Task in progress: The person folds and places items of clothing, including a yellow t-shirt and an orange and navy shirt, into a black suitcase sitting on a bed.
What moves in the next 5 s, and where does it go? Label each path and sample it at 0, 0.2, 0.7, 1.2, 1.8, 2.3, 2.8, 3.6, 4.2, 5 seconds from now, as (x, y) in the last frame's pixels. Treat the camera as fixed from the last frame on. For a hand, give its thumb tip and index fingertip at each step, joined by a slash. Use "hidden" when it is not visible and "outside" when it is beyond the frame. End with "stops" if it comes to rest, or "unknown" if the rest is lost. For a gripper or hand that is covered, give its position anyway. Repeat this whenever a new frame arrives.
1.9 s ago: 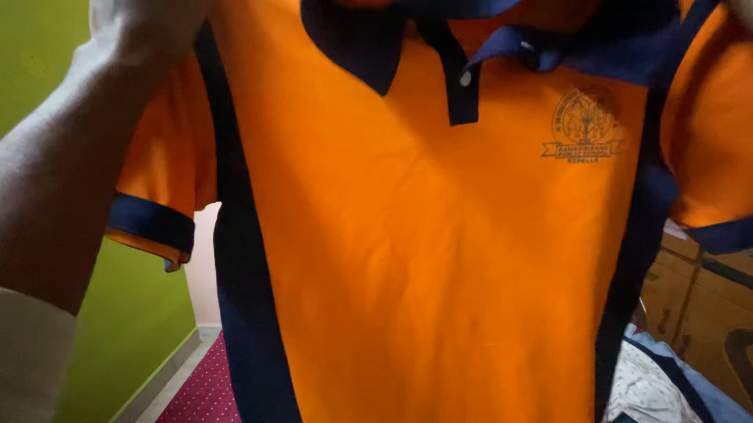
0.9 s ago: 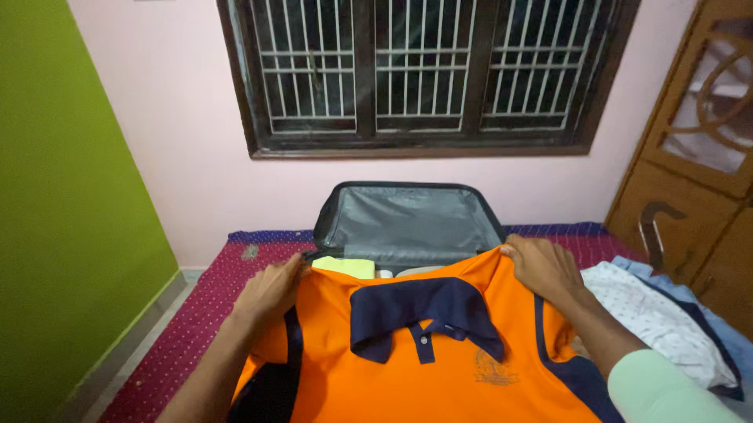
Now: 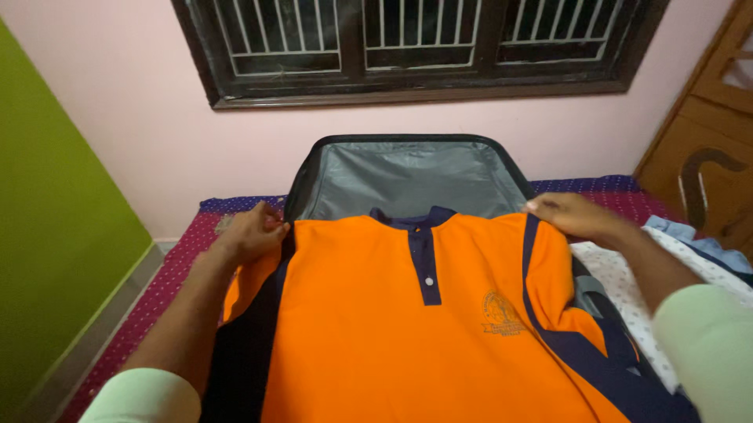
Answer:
orange and navy polo shirt: (418, 335) (415, 340) (419, 344) (421, 344) (423, 362) (424, 394) (418, 413) outside (423, 414) (475, 360)
left hand: (288, 226)/(272, 215) (268, 247)/(247, 251) (243, 268)/(239, 258) (210, 280)/(185, 282) (155, 291)/(137, 291) (216, 215)/(217, 209) (406, 301)/(397, 287) (397, 296)/(397, 299) (363, 267)/(371, 266) (372, 219)/(367, 212)
right hand: (528, 206)/(524, 214) (537, 229)/(538, 239) (564, 239)/(571, 239) (597, 210)/(610, 209) (661, 266)/(666, 271) (556, 218)/(549, 219) (425, 319)/(419, 285) (407, 342)/(411, 308) (494, 323)/(484, 287) (641, 356)/(622, 322)

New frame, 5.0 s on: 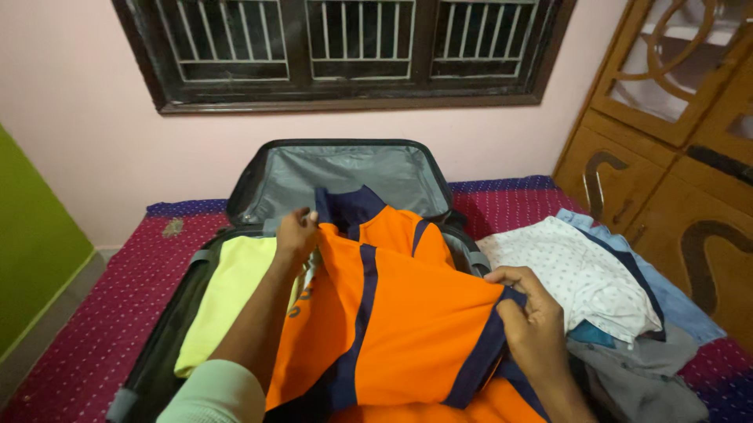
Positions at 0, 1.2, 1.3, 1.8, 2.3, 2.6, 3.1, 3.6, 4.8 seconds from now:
orange and navy polo shirt: (394, 329) (396, 285) (385, 273) (323, 157) outside outside outside (353, 81) (361, 270)
left hand: (314, 215)/(310, 209) (271, 153)/(269, 154) (241, 130)/(238, 130) outside unknown
right hand: (504, 306)/(490, 281) (569, 248)/(571, 227) (584, 219)/(588, 202) outside unknown

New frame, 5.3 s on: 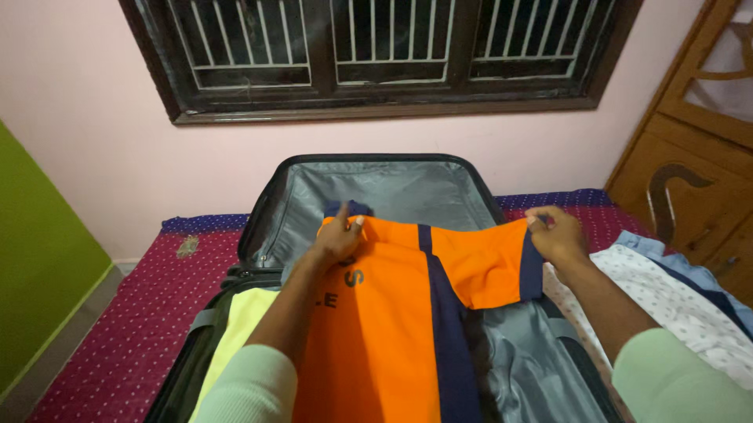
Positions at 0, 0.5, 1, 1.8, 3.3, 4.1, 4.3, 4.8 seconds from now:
orange and navy polo shirt: (394, 317) (373, 337) (362, 354) outside outside outside outside outside
left hand: (358, 216)/(339, 198) (344, 249)/(355, 251) (299, 276)/(326, 274) outside outside outside outside outside
right hand: (530, 220)/(531, 215) (499, 224)/(511, 180) (363, 242)/(364, 210) outside outside outside outside outside

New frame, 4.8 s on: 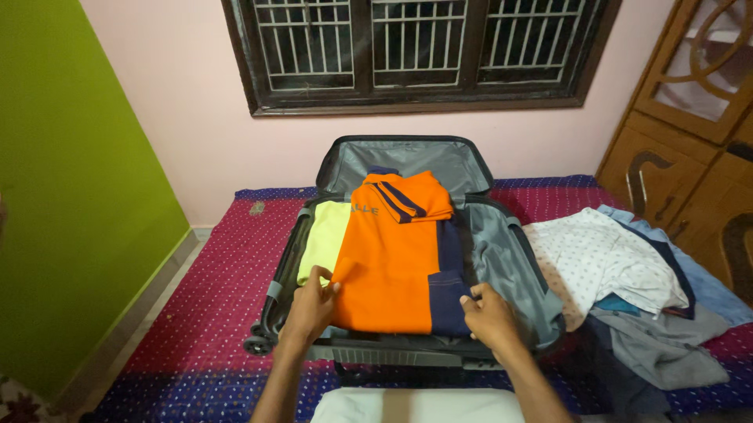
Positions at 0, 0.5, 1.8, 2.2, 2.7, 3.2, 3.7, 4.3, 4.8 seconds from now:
orange and navy polo shirt: (398, 258) (399, 259) (396, 264) (396, 265) (396, 263) (395, 264) (399, 262) (399, 231) (402, 230)
left hand: (336, 286)/(326, 278) (334, 300)/(344, 286) (340, 285)/(338, 268) (343, 284)/(338, 280) (341, 289)/(330, 283) (340, 288)/(341, 284) (321, 297)/(346, 283) (343, 255)/(344, 257) (347, 250)/(335, 245)
right hand: (461, 299)/(469, 295) (464, 306)/(451, 291) (456, 307)/(454, 274) (453, 309)/(458, 290) (453, 309)/(461, 300) (458, 308)/(461, 285) (476, 310)/(451, 294) (462, 261)/(465, 252) (462, 253)/(470, 241)

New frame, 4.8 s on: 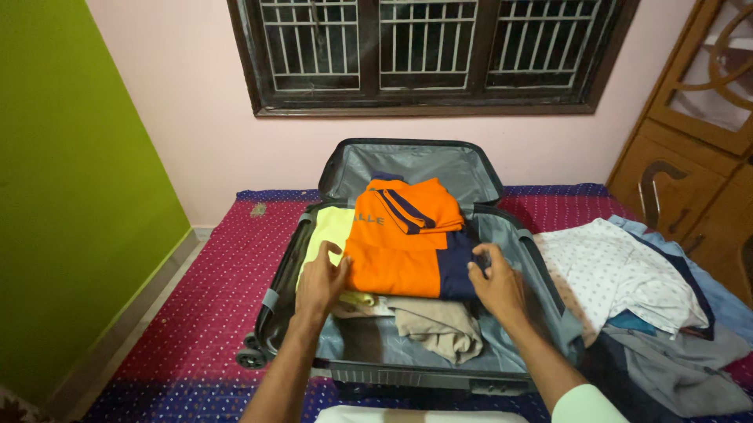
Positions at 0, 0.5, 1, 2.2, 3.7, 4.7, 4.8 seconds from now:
left hand: (349, 261)/(336, 255) (335, 274)/(346, 258) (335, 297)/(357, 263) (345, 255)/(349, 248) (355, 241)/(357, 231) (363, 278)/(359, 242) (362, 278)/(359, 243)
right hand: (471, 267)/(480, 254) (485, 282)/(468, 270) (479, 310)/(456, 260) (479, 276)/(475, 260) (464, 245)/(479, 221) (456, 280)/(440, 229) (456, 280)/(439, 230)

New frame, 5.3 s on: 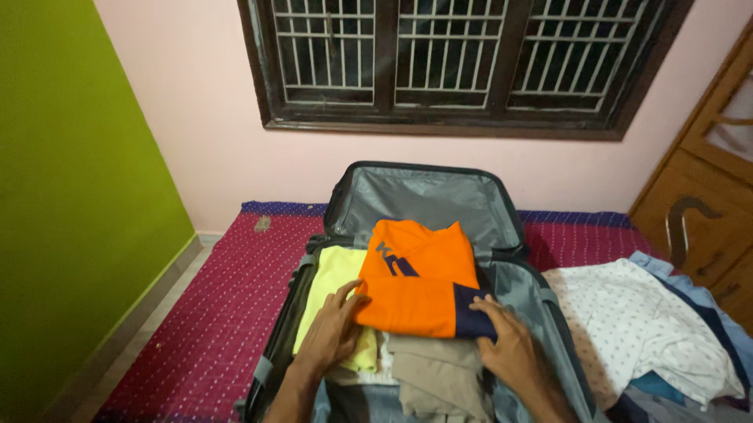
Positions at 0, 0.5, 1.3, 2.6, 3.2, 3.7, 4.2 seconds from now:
orange and navy polo shirt: (418, 282) (425, 300) (425, 314) (428, 320) (425, 326) (423, 311) (426, 297)
left hand: (355, 330)/(367, 300) (348, 348)/(368, 323) (371, 314)/(368, 307) (373, 323)/(358, 294) (337, 361)/(367, 318) (348, 359)/(368, 320) (368, 302)/(358, 304)
right hand: (486, 335)/(477, 303) (499, 364)/(483, 333) (490, 342)/(488, 326) (495, 352)/(488, 349) (488, 383)/(488, 333) (475, 400)/(458, 341) (473, 392)/(452, 320)

